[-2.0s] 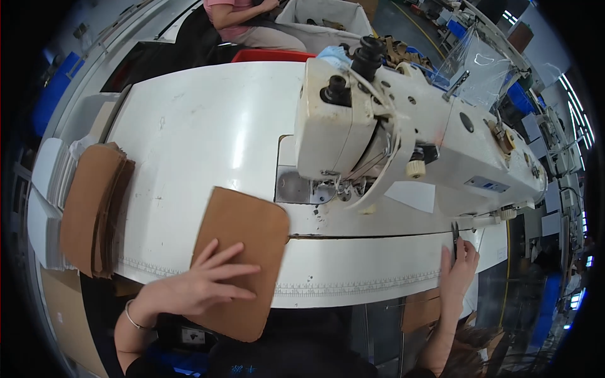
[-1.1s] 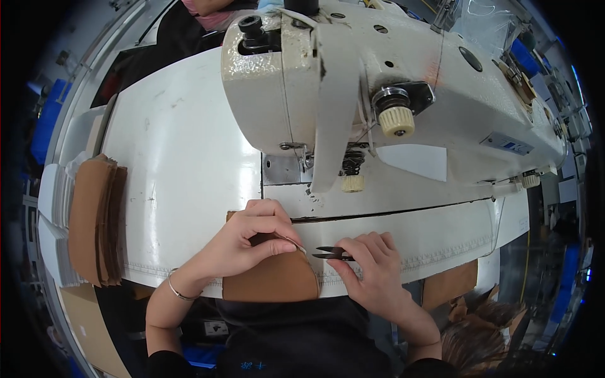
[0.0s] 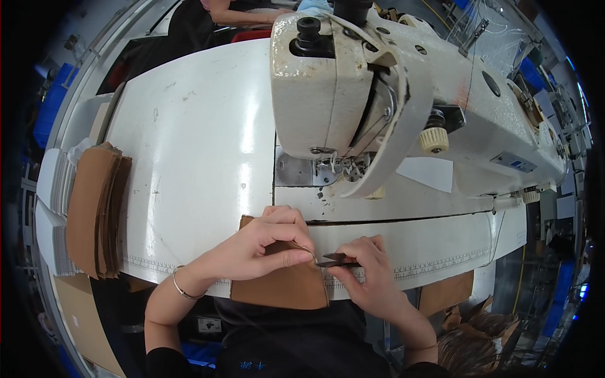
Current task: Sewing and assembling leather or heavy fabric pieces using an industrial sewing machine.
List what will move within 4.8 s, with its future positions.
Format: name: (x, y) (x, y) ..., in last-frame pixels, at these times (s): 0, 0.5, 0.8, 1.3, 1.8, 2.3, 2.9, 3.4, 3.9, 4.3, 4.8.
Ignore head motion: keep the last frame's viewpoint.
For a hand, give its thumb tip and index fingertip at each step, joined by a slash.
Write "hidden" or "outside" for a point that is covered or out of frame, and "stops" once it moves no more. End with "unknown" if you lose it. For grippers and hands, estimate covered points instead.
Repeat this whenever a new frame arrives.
brown leather panel: (278, 274) (276, 268) (273, 264) (270, 261) (268, 251) (270, 270) (473, 301) (437, 285) (448, 287) (448, 298) (448, 298)
red and black thread snips: (344, 261) (394, 230) (401, 211) (410, 218) (410, 218) (410, 218) (410, 218) (410, 218) (410, 218) (410, 220) (479, 226)
thin white lining sheet: (427, 174) (427, 174) (427, 174) (427, 174) (427, 174) (427, 174) (427, 174) (427, 174) (427, 174) (427, 174) (412, 165)
left hand: (308, 262)/(307, 259) (301, 242)/(302, 240) (292, 242)/(300, 220) (289, 257)/(299, 223) (259, 217)/(256, 205) (264, 237)/(262, 236) (240, 244)/(248, 229) (235, 242)/(241, 230) (249, 252)/(255, 254) (295, 285)/(294, 282) (334, 279)/(331, 271)
right hand: (326, 273)/(335, 254) (377, 238)/(384, 219) (385, 237)/(383, 211) (333, 276)/(319, 250) (296, 268)/(311, 258) (299, 293)/(297, 270) (481, 306)/(483, 300) (440, 296)/(449, 298) (464, 294)/(476, 291) (416, 237)/(414, 219) (418, 171)/(417, 162)

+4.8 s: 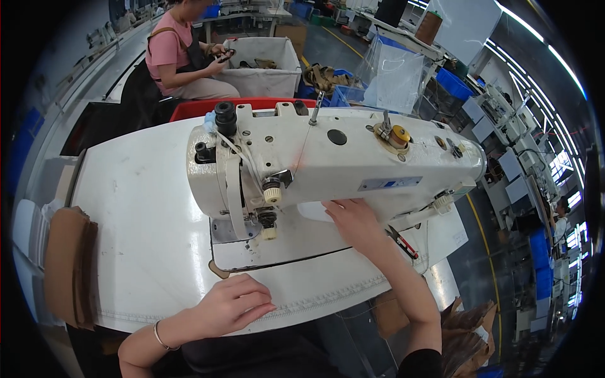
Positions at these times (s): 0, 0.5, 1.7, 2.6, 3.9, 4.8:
thin white lining sheet: (321, 210) (325, 217) (226, 312) (194, 306) (228, 298) (229, 289)
brown leather panel: (62, 265) (62, 265) (62, 265) (111, 307) (196, 306) (195, 295)
left hand: (272, 310)/(267, 304) (313, 247)/(319, 232) (224, 324)/(219, 302) (152, 347)/(146, 344) (210, 250)/(205, 248) (216, 267)/(214, 266)
right hand: (331, 213)/(329, 206) (331, 208)/(333, 194) (263, 343)/(248, 312) (131, 305)/(131, 298) (250, 353)/(251, 349) (233, 287)/(228, 274)

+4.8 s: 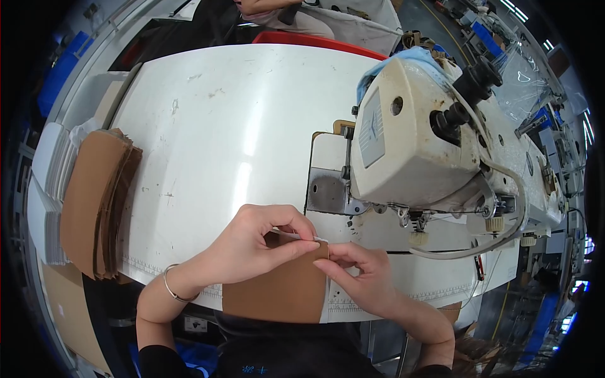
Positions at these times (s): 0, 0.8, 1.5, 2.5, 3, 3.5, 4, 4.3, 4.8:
thin white lining sheet: (326, 282) (328, 287) (340, 280) (339, 274) (333, 286) (337, 288) (341, 296) hidden hidden
brown leather panel: (275, 279) (280, 284) (302, 260) (296, 261) (289, 277) (293, 280) (298, 292) (298, 294) (299, 285)
left hand: (311, 246)/(307, 244) (318, 244)/(309, 239) (312, 233)/(330, 219) (293, 334)/(300, 321) (291, 330)/(290, 325) (289, 346)/(298, 353) (290, 353)/(291, 354) (290, 354)/(290, 356) (289, 357)/(284, 357)
right hand: (320, 270)/(315, 250) (335, 263)/(330, 252) (351, 249)/(342, 233) (328, 332)/(325, 327) (322, 333)/(320, 333) (318, 342)/(320, 337) (326, 349)/(325, 347) (324, 352)/(326, 350) (324, 361)/(319, 355)

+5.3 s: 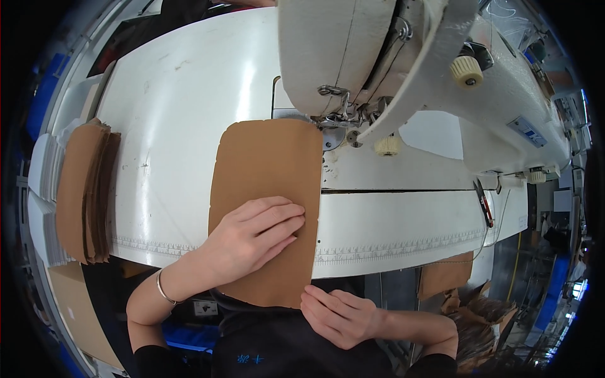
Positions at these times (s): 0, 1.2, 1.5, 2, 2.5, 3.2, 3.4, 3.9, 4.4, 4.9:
brown leather panel: (266, 208) (246, 119) (245, 101) (243, 87) (231, 91) (239, 135) (241, 178) (242, 176) (242, 166) (227, 121)
left hand: (287, 237)/(299, 219) (307, 192)/(318, 168) (287, 180)/(307, 159) (276, 163)/(284, 153) (279, 158)/(290, 151) (221, 145)/(216, 117) (212, 202)/(203, 172) (218, 172)/(223, 141) (284, 226)/(312, 208) (274, 180)/(305, 163)
right hand: (317, 312)/(310, 305) (348, 196)/(333, 185) (350, 186)/(334, 169) (353, 183)/(346, 178) (350, 177)/(347, 173) (345, 176)/(344, 171) (351, 178)/(334, 164) (335, 240)/(320, 221) (336, 230)/(324, 216) (344, 183)/(335, 170)

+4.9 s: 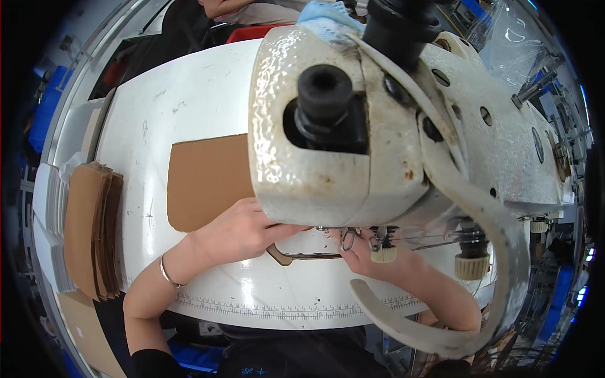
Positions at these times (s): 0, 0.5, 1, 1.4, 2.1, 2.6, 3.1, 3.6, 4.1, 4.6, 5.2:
brown leather panel: (227, 181) (215, 211) (265, 247) (256, 216) (242, 149) (225, 188) (231, 208) (228, 159) (229, 158) (209, 209) (456, 318)
left hand: (276, 241)/(306, 226) (283, 217)/(297, 207) (293, 288)/(311, 264) (283, 291)/(310, 277) (270, 230)/(298, 219) (297, 235)/(304, 219) (286, 271)/(313, 252) (274, 212)/(290, 205) (278, 196)/(300, 184) (201, 212)/(190, 185) (259, 298)/(270, 283)
right hand: (344, 239)/(336, 226) (350, 240)/(356, 245) (350, 248)/(357, 253) (348, 272)/(328, 261) (350, 234)/(354, 231) (350, 246)/(344, 237) (350, 257)/(327, 239) (360, 234)/(354, 228) (335, 235)/(328, 217) (287, 327)/(278, 318) (462, 336)/(481, 320)

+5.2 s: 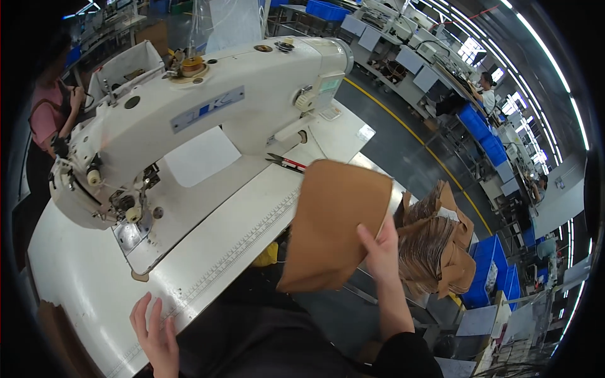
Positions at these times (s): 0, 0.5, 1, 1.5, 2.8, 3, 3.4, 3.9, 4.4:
brown leather panel: (336, 225) (350, 226) (336, 227) stops
thin white lining sheet: (201, 158) (201, 158) (201, 158) (199, 179) (209, 275) (157, 306) (128, 296) (116, 297) (116, 297)
brown leather panel: (61, 335) (61, 335) (61, 335) (61, 335) (61, 335) (61, 335) hidden (74, 363) (157, 376)
left hand: (165, 323)/(158, 304) (156, 319)/(151, 299) (168, 311)/(163, 298) (189, 270)/(183, 252) (205, 287)/(195, 264) (160, 326)/(149, 307) unknown
right hand: (355, 230)/(362, 204) (365, 223)/(371, 218) (275, 180)/(267, 167) (217, 175)/(218, 170) (268, 327)/(260, 314) (200, 329)/(172, 305) (155, 302)/(129, 279) (99, 356)/(102, 356) (158, 374)/(140, 360)

